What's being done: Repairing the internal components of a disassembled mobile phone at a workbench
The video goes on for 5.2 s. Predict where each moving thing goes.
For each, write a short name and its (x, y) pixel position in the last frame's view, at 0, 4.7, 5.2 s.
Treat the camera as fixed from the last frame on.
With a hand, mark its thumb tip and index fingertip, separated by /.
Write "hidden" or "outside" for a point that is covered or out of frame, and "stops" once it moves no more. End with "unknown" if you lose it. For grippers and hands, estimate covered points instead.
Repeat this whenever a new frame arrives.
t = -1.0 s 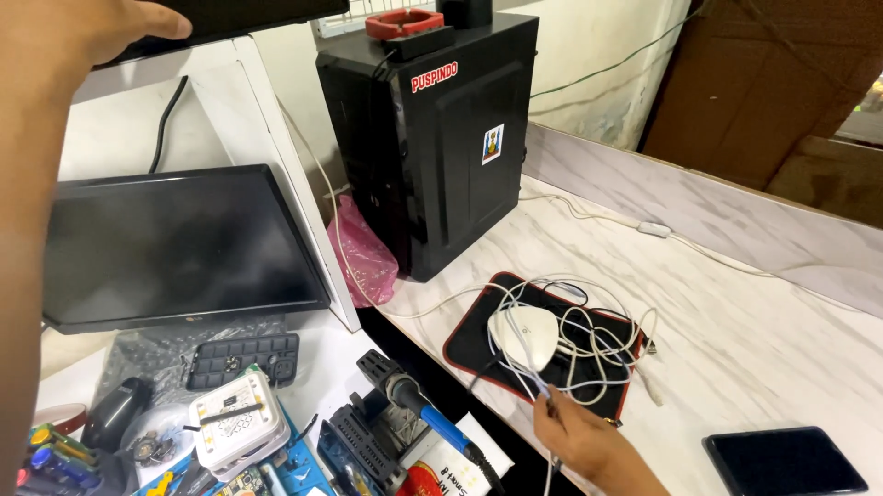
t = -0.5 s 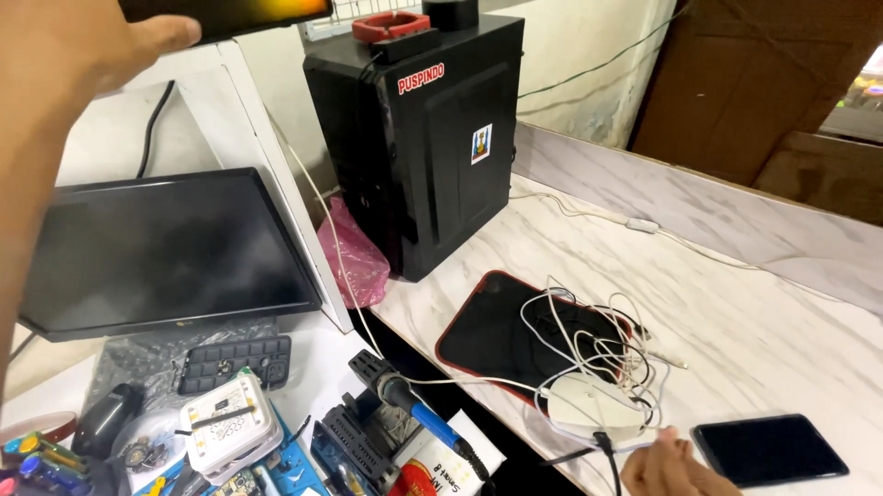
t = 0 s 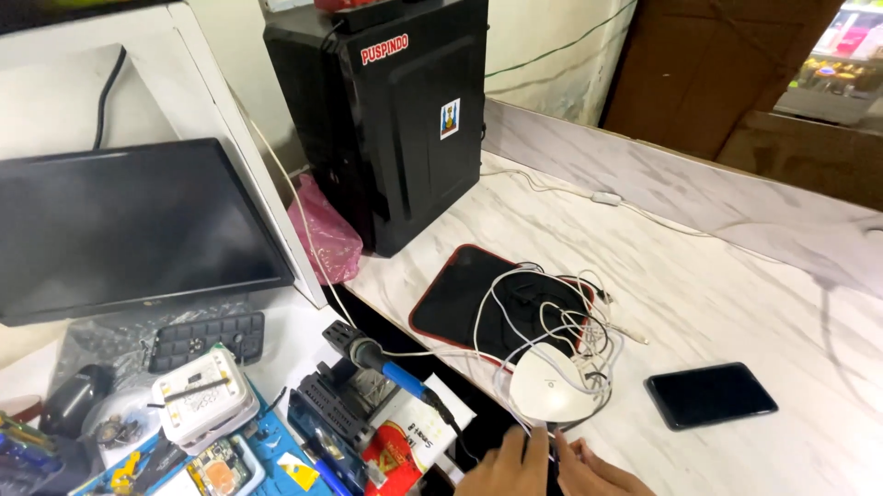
right hand: (590, 444)/(567, 435) outside outside

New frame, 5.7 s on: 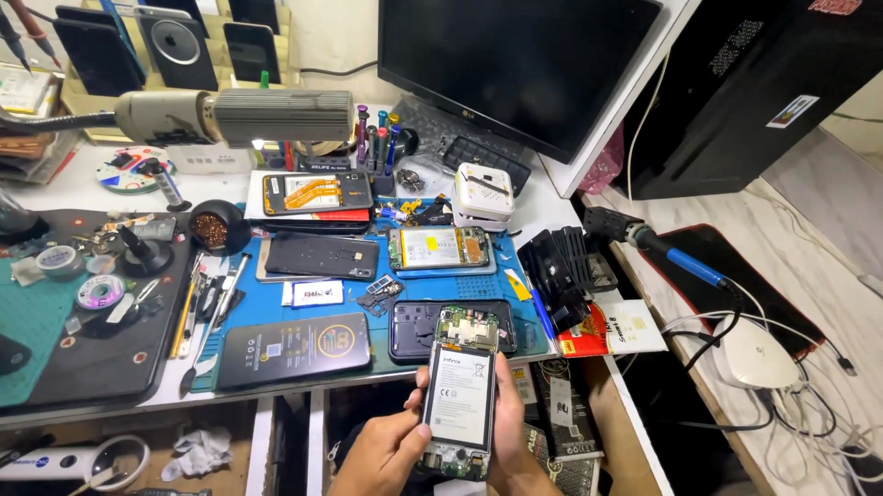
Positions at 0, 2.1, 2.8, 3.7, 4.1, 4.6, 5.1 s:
opened phone with exposed battery and circuit board: (461, 393) (443, 403) (461, 387) (471, 384) (470, 387) (471, 397) (464, 400)
metal pry tool: (201, 347) (201, 347) hidden (120, 332) (293, 416) (327, 401) (359, 387)
left hand: (427, 426)/(411, 447) (429, 443)/(497, 381) (197, 342)/(180, 344) (186, 338)/(181, 345) (344, 408)/(352, 397) (376, 415)/(373, 438) (358, 424)/(366, 387)
right hand: (498, 354)/(431, 363) (481, 449)/(418, 444) (501, 352)/(432, 352) (517, 353)/(445, 347) (513, 361)/(445, 352) (499, 371)/(445, 363) (491, 369)/(430, 348)

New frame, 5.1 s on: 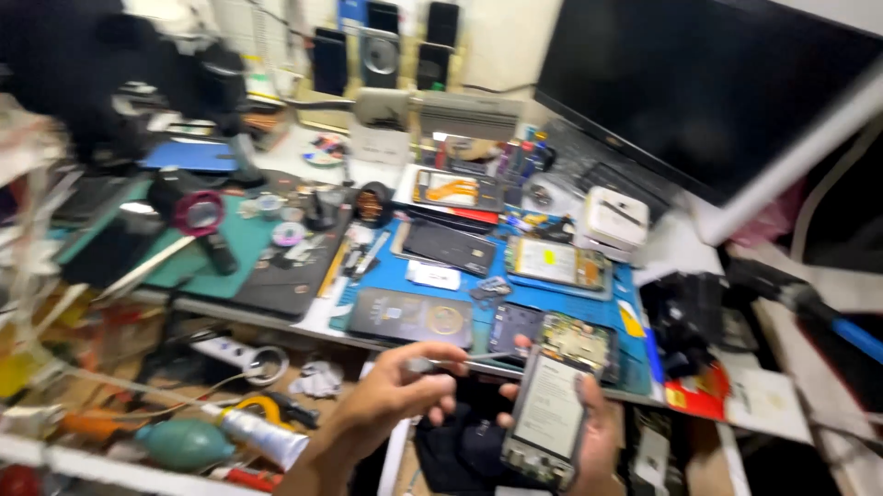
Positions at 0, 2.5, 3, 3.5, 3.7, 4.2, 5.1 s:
opened phone with exposed battery and circuit board: (552, 402) hidden hidden (592, 371) (596, 371) stops
metal pry tool: (455, 362) (471, 398) (474, 396) (465, 391) (470, 391) (466, 394) (458, 386)
left hand: (452, 388)/(465, 361) (507, 401)/(509, 389) (509, 398)/(511, 390) (501, 392)/(504, 385) (503, 392)/(507, 386) (500, 392)/(507, 379) (494, 383)/(500, 377)

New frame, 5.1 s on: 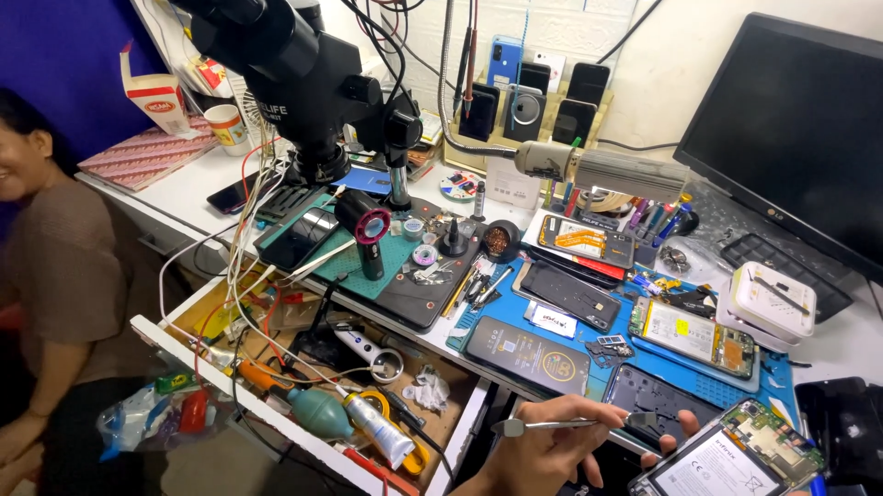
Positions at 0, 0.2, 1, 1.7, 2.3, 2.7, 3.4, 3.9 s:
opened phone with exposed battery and circuit board: (726, 464) (727, 465) (707, 485) (704, 485) (701, 485) (694, 483) (690, 485) (672, 485)
metal pry tool: (573, 423) (574, 425) outside outside hidden hidden outside (576, 479)
left hand: (611, 430)/(618, 426) (612, 433)/(622, 427) outside outside outside outside outside (599, 466)/(580, 490)
right hand: (746, 455)/(682, 421) (753, 448)/(682, 421) outside/(693, 425) outside/(674, 425) (787, 492)/(694, 425) (779, 493)/(667, 423) (775, 494)/(671, 423) (753, 488)/(647, 427)

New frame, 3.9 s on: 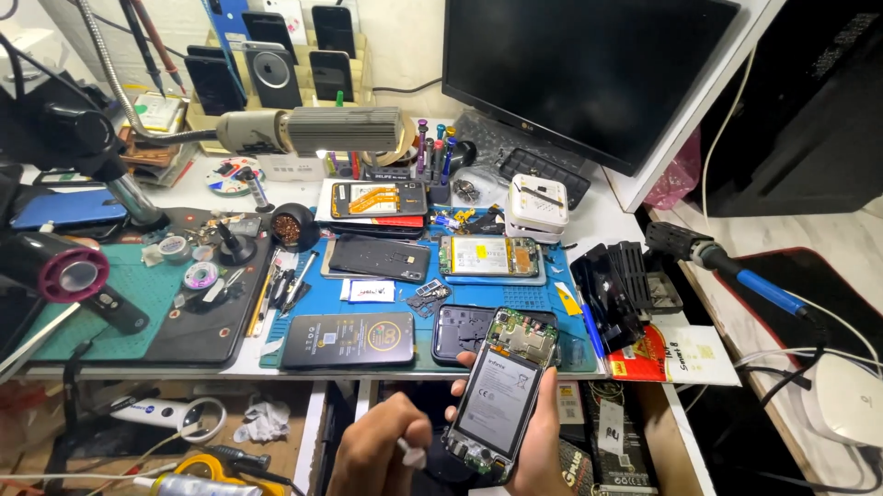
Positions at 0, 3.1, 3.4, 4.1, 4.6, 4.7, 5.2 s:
opened phone with exposed battery and circuit board: (502, 394) hidden (479, 389) (482, 403) (481, 405) (482, 406) (490, 403)
metal pry tool: (407, 448) (478, 358) (475, 347) (464, 357) (467, 358) (472, 351) (475, 353)
left hand: (418, 428)/(419, 451) (467, 362)/(470, 352) (463, 359)/(463, 353) (465, 366)/(467, 358) (470, 363)/(475, 354) (468, 363)/(465, 358) (470, 368)/(468, 352)

